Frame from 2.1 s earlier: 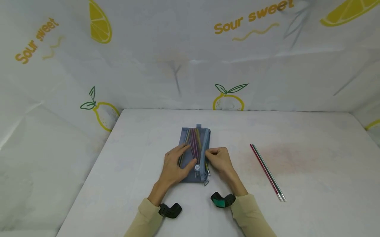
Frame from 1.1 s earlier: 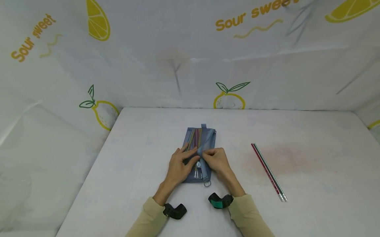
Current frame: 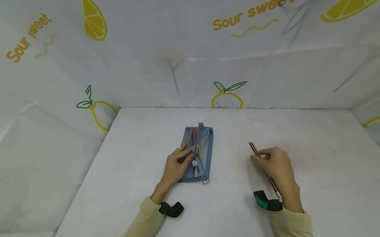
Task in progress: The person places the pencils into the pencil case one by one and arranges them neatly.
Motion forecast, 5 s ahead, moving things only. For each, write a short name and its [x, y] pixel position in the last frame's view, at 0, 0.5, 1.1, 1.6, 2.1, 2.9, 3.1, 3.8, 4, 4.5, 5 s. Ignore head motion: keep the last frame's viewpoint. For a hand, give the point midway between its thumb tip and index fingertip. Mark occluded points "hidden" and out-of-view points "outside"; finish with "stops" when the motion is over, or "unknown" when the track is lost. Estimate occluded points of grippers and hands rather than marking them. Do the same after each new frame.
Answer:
red pencil: [264, 170] [265, 170] [261, 168] [242, 164] [227, 162] [210, 161] [207, 160] stops
right hand: [258, 157] [264, 163] [264, 166] [244, 158] [229, 154] [212, 152] [210, 150] [209, 146] [210, 146] [209, 148] [210, 152]

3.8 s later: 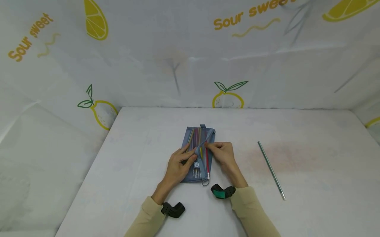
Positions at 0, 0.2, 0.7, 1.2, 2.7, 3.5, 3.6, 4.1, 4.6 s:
right hand: [210, 146] [211, 146] [209, 148] [211, 152] [211, 157] [208, 159] [209, 159] [244, 151] [272, 160]

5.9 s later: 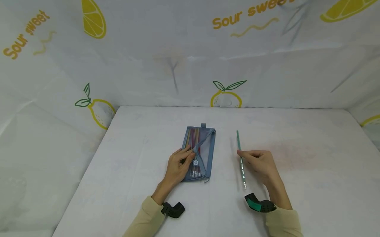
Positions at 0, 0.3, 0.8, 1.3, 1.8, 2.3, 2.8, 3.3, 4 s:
green pencil: [241, 159] [226, 161] [214, 162] [211, 159] [209, 159] [208, 157] [206, 156] stops
right hand: [244, 155] [229, 156] [216, 154] [213, 151] [211, 151] [209, 148] [208, 147] [208, 150] [219, 155]

